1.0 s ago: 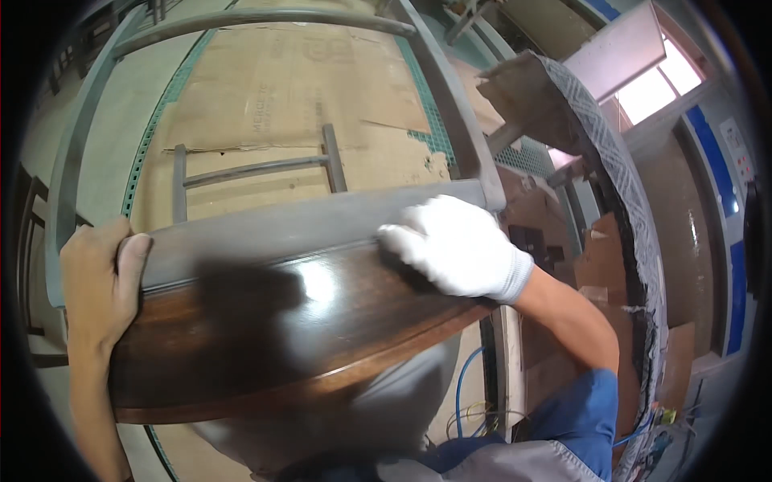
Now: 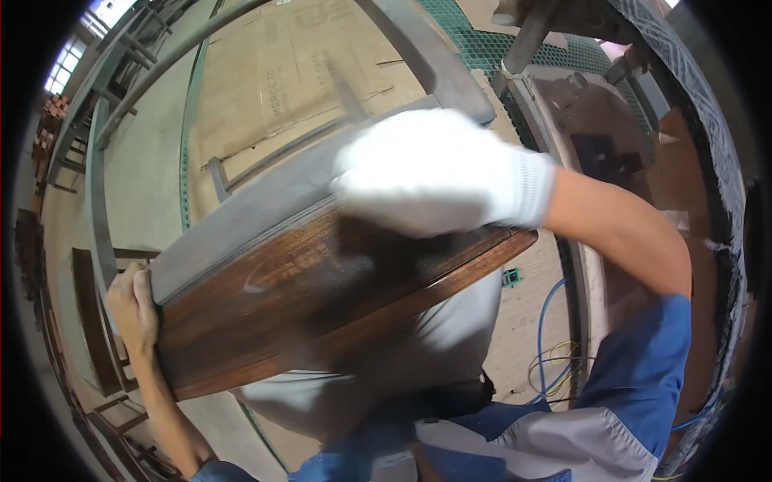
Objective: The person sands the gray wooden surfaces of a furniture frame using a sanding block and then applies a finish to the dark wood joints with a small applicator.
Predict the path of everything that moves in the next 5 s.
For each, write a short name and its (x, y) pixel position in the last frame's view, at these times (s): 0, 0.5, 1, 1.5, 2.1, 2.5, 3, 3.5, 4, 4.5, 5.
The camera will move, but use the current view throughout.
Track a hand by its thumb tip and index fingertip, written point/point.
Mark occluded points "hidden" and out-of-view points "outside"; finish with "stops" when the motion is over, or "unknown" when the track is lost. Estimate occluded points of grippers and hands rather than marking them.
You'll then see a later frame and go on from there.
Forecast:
wooden table frame with gray legs and dark panel: (302, 193) (283, 197) (241, 206) (217, 206) (186, 207) (194, 209) (203, 225) (212, 233) (212, 227) (227, 205) (236, 196)
small folded sandpaper piece: hidden hidden hidden hidden hidden hidden hidden (157, 304) (170, 277) (158, 280) (147, 283)
left hand: (137, 268)/(139, 277) (146, 262)/(146, 277) (116, 262)/(127, 259) (114, 258)/(102, 222) (118, 215)/(126, 211) (121, 213)/(118, 205) (123, 223)/(119, 217) (121, 238)/(118, 223) (110, 242)/(115, 229) (111, 234)/(115, 225) (115, 223)/(120, 213)
right hand: (363, 204)/(368, 195) (324, 216)/(343, 202) (218, 258)/(222, 247) (148, 294)/(148, 285) (135, 292)/(131, 291) (141, 296)/(135, 295) (139, 307)/(137, 302) (165, 309)/(158, 305) (189, 289)/(177, 284) (225, 229)/(237, 220) (199, 251)/(191, 244)

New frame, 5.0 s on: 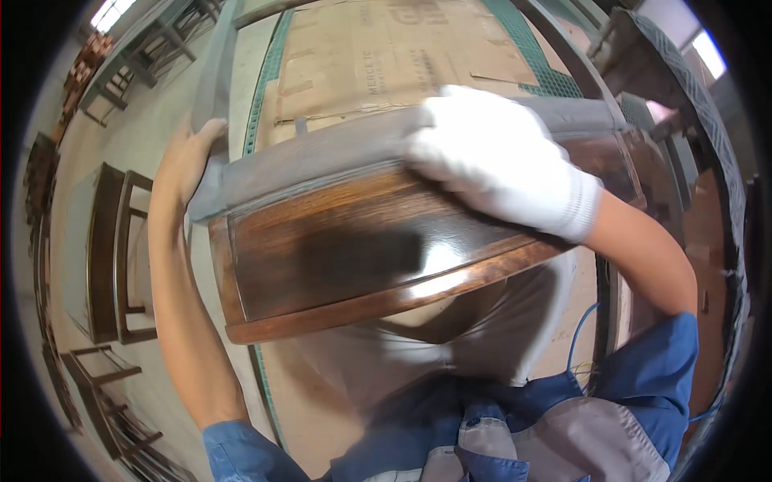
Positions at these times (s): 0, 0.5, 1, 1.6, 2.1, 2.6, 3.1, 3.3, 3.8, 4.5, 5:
wooden table frame with gray legs and dark panel: (392, 142) (373, 138) (385, 129) (383, 136) (379, 157) (384, 172) (424, 189) (407, 186) (402, 209) (401, 199) (401, 193)
small folded sandpaper piece: (319, 180) (291, 182) (270, 186) (244, 192) (291, 255) (279, 271) (296, 303) (292, 285) (271, 336) (260, 315) (258, 327)
left hand: (219, 118)/(220, 115) (227, 113)/(229, 112) (235, 113)/(233, 110) (233, 112)/(219, 118) (233, 127)/(214, 121) (226, 140)/(201, 126) (237, 129)/(199, 110) (233, 71)/(228, 78) (247, 58)/(243, 75) (242, 59)/(238, 78) (237, 59)/(234, 76)
right hand: (428, 164)/(424, 153) (317, 192)/(304, 180) (255, 206)/(234, 199) (256, 198)/(261, 186) (274, 246)/(304, 246) (289, 277)/(287, 256) (298, 305)/(292, 293) (294, 295)/(293, 283) (270, 335)/(270, 321) (261, 307)/(255, 305) (257, 321)/(258, 322)

